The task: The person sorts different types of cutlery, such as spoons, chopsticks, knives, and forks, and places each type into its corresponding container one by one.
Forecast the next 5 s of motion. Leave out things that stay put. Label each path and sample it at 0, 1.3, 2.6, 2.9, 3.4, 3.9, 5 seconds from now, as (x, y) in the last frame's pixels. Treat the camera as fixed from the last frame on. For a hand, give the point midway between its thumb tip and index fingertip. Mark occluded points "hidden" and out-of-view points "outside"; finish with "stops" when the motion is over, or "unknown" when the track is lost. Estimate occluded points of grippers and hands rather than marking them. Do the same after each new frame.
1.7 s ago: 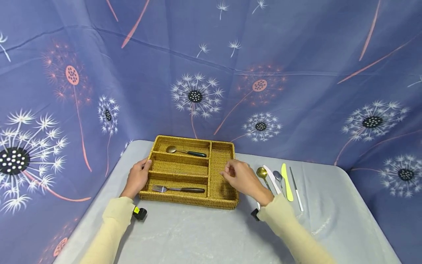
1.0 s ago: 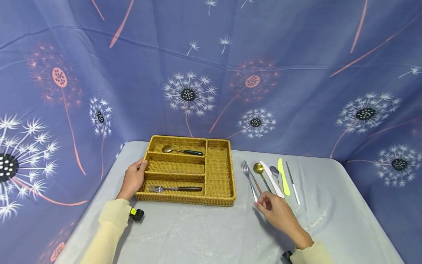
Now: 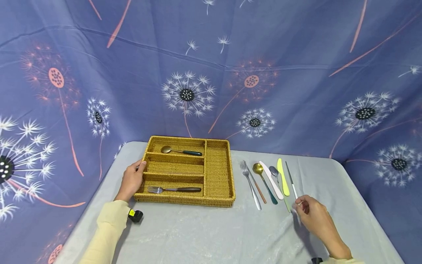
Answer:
metal chopstick with white handle: (293, 183) (293, 182) (300, 193) (304, 200) (308, 208) (308, 208) (285, 194)
right hand: (302, 207) (301, 188) (307, 201) (310, 207) (315, 216) (315, 217) (296, 204)

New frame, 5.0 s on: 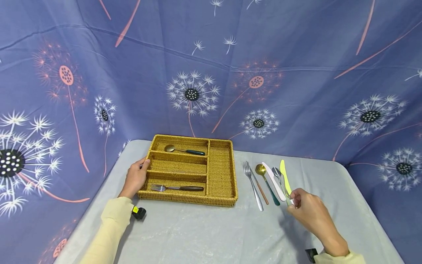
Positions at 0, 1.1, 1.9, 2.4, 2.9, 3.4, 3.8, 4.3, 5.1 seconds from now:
metal chopstick with white handle: (288, 195) (260, 179) (201, 159) (187, 163) (179, 170) stops
right hand: (298, 206) (268, 186) (220, 168) (204, 164) (187, 167) (188, 171) (189, 170) (223, 184) (271, 205)

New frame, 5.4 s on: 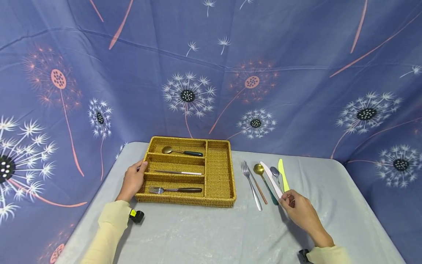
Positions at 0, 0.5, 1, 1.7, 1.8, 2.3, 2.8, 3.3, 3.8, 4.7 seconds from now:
yellow-green plastic knife: (284, 177) (284, 177) (285, 177) (289, 186) (291, 189) (300, 203) (296, 203) (259, 181) (226, 171) (216, 175)
right hand: (286, 202) (292, 185) (293, 185) (296, 196) (298, 199) (307, 215) (303, 213) (265, 193) (232, 182) (222, 187)

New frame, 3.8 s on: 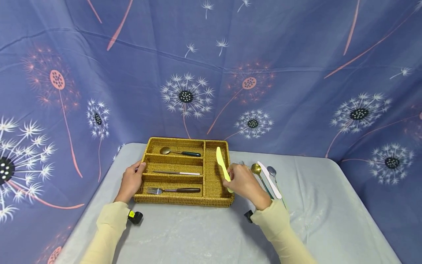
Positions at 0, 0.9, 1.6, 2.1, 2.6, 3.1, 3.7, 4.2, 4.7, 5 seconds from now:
yellow-green plastic knife: (225, 170) (214, 174) stops
right hand: (230, 181) (220, 187) (219, 186) (222, 178) (246, 192) (272, 206) (289, 191) (285, 188) (286, 191) (286, 194)

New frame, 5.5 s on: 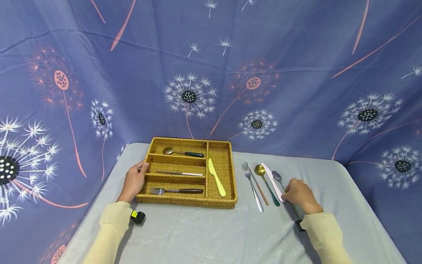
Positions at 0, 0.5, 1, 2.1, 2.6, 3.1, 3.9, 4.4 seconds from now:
silver spoon with light green handle: (284, 190) (293, 201) (298, 211) (269, 194) (240, 172) (208, 151) (180, 144) (179, 152)
right hand: (293, 199) (302, 209) (304, 219) (276, 205) (249, 180) (217, 159) (186, 149) (185, 147)

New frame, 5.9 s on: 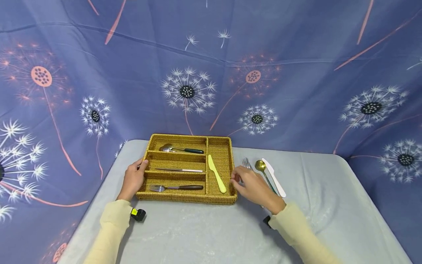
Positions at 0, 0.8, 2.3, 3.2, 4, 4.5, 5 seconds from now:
pale pink plastic knife: (274, 177) (274, 177) (285, 193) (284, 197) (249, 179) (230, 169) (222, 168)
right hand: (236, 182) (282, 190) (291, 201) (290, 205) (256, 185) (237, 177) (229, 176)

